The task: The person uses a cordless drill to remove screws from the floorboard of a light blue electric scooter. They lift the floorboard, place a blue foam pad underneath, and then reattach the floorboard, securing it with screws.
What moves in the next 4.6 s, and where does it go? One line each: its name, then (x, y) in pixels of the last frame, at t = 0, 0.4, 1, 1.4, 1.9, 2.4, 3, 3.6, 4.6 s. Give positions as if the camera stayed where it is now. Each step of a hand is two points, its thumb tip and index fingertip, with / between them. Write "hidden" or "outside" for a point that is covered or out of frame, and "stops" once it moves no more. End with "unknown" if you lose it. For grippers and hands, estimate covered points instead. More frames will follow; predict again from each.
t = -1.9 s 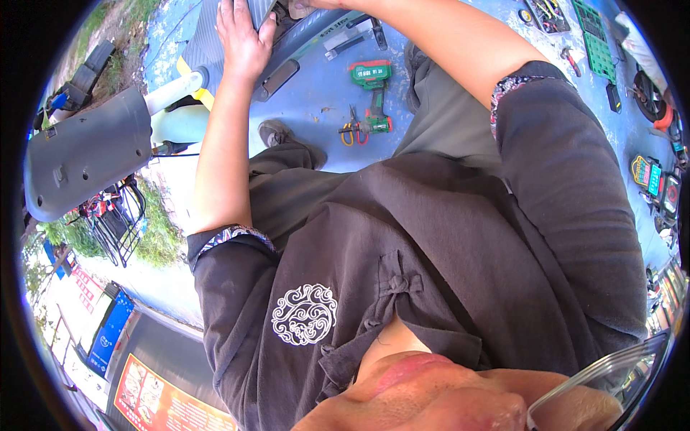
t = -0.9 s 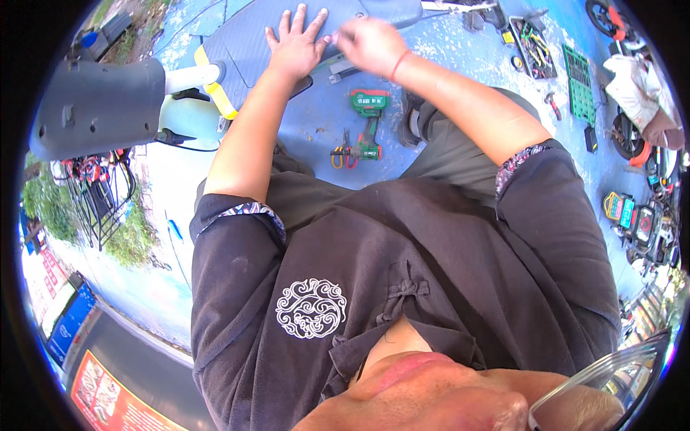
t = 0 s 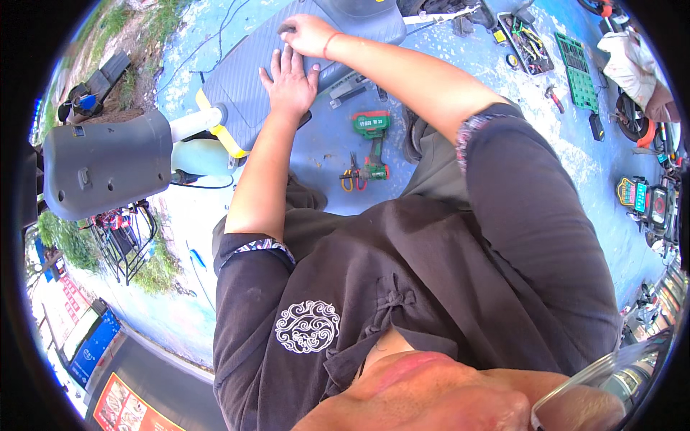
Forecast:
grey ribbed scooter floorboard: (259, 75) (269, 66) (267, 74) (217, 82) hidden hidden hidden hidden (253, 86)
small brown cardboard scrap: hidden hidden (311, 63) (311, 63) (328, 50) (335, 27) (353, 209) stops
left hand: (315, 69)/(291, 49) (306, 50)/(281, 33) (245, 23)/(247, 21) (263, 49)/(235, 17) (252, 67)/(218, 26) (245, 66)/(207, 29) (252, 65)/(218, 25) (269, 59)/(241, 16) (329, 41)/(329, 21)
right hand: (279, 37)/(278, 33) (350, 39)/(355, 30) (313, 32)/(322, 38) (266, 21)/(262, 34) (325, 55)/(324, 45) (324, 29)/(331, 25) (338, 39)/(342, 30) (328, 44)/(340, 35) (333, 95)/(330, 63)

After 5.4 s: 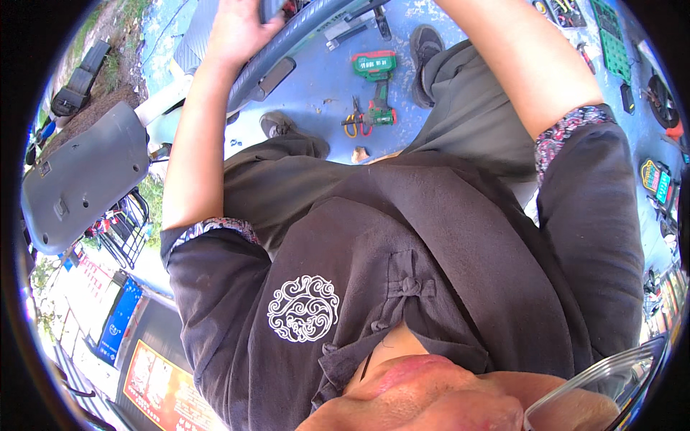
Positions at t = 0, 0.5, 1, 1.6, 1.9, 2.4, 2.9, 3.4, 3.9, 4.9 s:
grey ribbed scooter floorboard: (205, 32) (171, 63) (176, 68) (194, 64) (252, 31) (245, 25) (247, 15) (210, 10) (175, 30) (194, 52)
left hand: (274, 16)/outside (226, 39)/(186, 6) (228, 39)/(190, 9) (251, 27)/outside (278, 26)/outside (281, 23)/(272, 1) (289, 21)/outside outside (147, 0)/outside outside
right hand: outside outside (299, 1)/outside outside outside outside outside (206, 42)/(197, 23) outside outside

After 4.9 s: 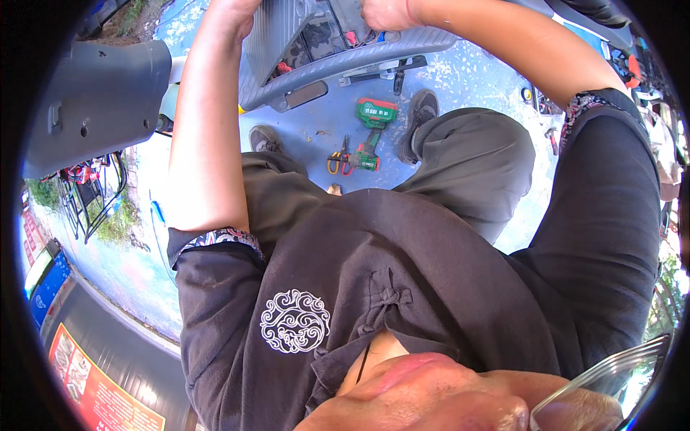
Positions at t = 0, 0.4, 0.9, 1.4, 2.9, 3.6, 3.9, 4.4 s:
grey ribbed scooter floorboard: (272, 34) (270, 41) (277, 35) (316, 23) (260, 50) (268, 50) (267, 52) (262, 50)
blue foam pad: hidden hidden (371, 169) (357, 184) stops
crumpled tan cardboard piece: hidden hidden (356, 160) (348, 190) stops
right hand: (389, 26)/(388, 21) (381, 22)/(384, 19) (389, 116)/(389, 94) (357, 131)/(365, 120) (387, 13)/(376, 11) (388, 21)/(384, 20) (387, 18)/(387, 16) (367, 60)/(372, 40)

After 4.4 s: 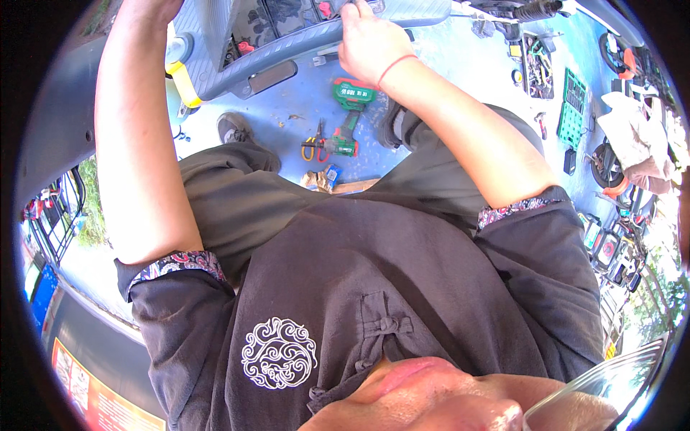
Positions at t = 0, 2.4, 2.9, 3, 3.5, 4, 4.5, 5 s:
grey ribbed scooter floorboard: (213, 27) hidden (199, 17) (206, 11) outside outside (200, 12) (200, 23)
blue foam pad: (333, 173) (316, 192) (321, 119) (320, 59) outside outside outside outside
crumpled tan cardboard piece: (322, 182) hidden (341, 112) (353, 74) (370, 11) outside hidden hidden
right hand: (345, 35)/(352, 12) (337, 188)/(336, 188) (352, 98)/(332, 89) (379, 64)/(353, 45) outside outside outside outside

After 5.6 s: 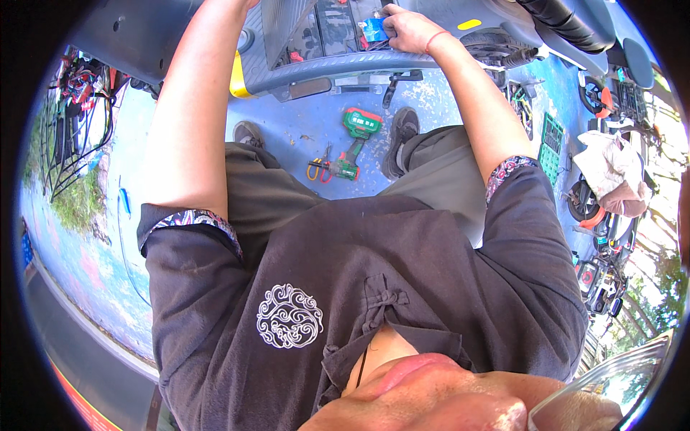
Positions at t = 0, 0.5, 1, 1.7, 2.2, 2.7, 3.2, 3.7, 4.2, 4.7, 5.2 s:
grey ribbed scooter floorboard: (278, 26) (277, 32) (276, 35) (279, 34) (279, 37) (277, 40) (273, 41) (273, 43) (281, 37) (333, 24) (323, 21)
blue foam pad: (374, 30) (381, 21) (385, 30) (385, 35) (383, 35) (385, 35) hidden hidden hidden (389, 29) hidden
left hand: outside outside outside outside outside outside outside outside outside outside (404, 15)/outside
right hand: (391, 37)/(385, 26) (384, 32)/(373, 8) (384, 28)/(378, 14) (392, 42)/(381, 23) (391, 42)/(377, 22) (396, 40)/(377, 26) (392, 37)/(385, 30) (395, 35)/(387, 28) (391, 36)/(386, 28) (390, 31)/(391, 24) (408, 40)/(411, 40)

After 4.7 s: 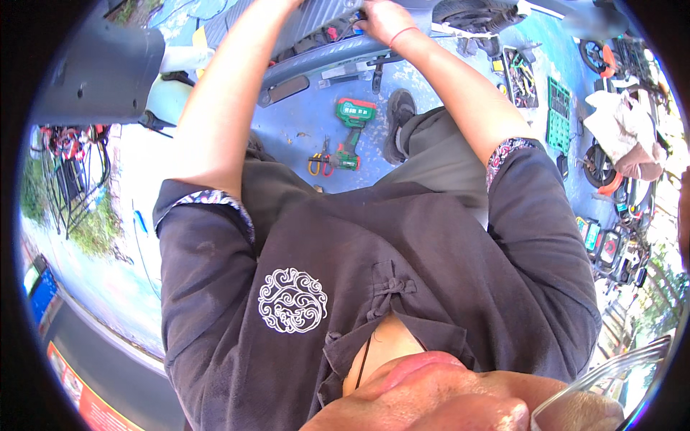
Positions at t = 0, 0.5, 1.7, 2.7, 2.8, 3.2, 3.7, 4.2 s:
grey ribbed scooter floorboard: (296, 24) (289, 22) (283, 22) (296, 17) (299, 17) (298, 16) (290, 26) (270, 41)
left hand: outside outside (343, 2)/outside outside outside outside (336, 5)/outside (322, 10)/outside
right hand: (360, 17)/(361, 9) (381, 23)/(385, 22) (358, 43)/(369, 26) (333, 77)/(341, 42) (321, 88)/(319, 71) (326, 79)/(322, 68) (334, 83)/(330, 73) outside

